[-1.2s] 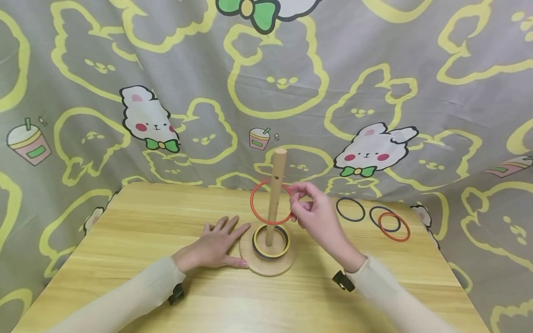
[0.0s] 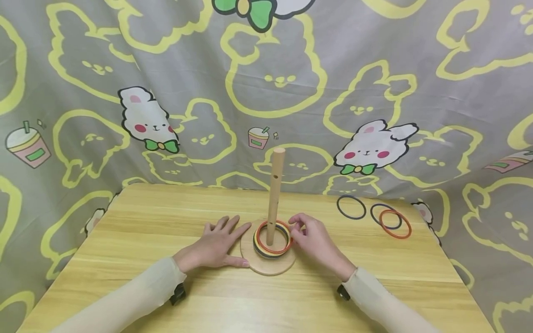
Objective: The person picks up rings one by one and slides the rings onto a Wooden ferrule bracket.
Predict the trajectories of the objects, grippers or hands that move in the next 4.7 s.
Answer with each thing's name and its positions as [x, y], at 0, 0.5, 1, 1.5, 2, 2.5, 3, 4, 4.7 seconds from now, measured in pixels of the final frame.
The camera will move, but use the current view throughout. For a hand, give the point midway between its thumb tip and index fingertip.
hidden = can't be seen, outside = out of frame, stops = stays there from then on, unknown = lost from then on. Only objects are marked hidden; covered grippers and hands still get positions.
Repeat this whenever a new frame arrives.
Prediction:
blue plastic ring: [351, 207] [351, 207] [351, 207] [343, 220] [321, 243] [304, 230] [291, 171] [272, 223] [272, 238]
right hand: [292, 229] [339, 216] [348, 212] [337, 224] [327, 228] [317, 210] [310, 160] [284, 215] [286, 230]

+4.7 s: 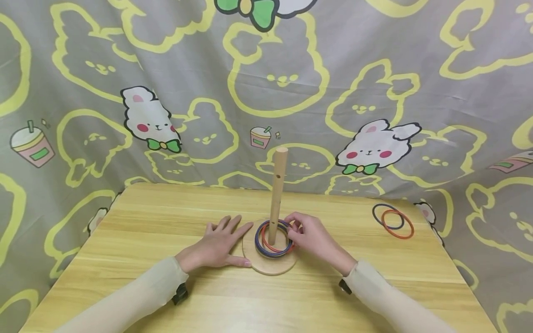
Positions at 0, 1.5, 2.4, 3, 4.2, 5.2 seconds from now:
red plastic ring: [398, 224] [397, 225] [345, 242] [311, 222] [280, 187] [280, 234]
right hand: [288, 230] [390, 233] [359, 235] [331, 210] [297, 181] [294, 226]

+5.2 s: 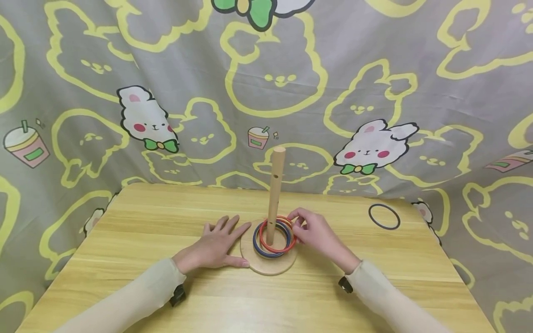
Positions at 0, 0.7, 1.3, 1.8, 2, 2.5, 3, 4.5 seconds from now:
blue plastic ring: [384, 216] [384, 216] [384, 216] [383, 225] [374, 230] [334, 256] [298, 223] [272, 226]
right hand: [292, 226] [338, 221] [384, 221] [376, 232] [369, 238] [343, 239] [315, 205] [286, 220]

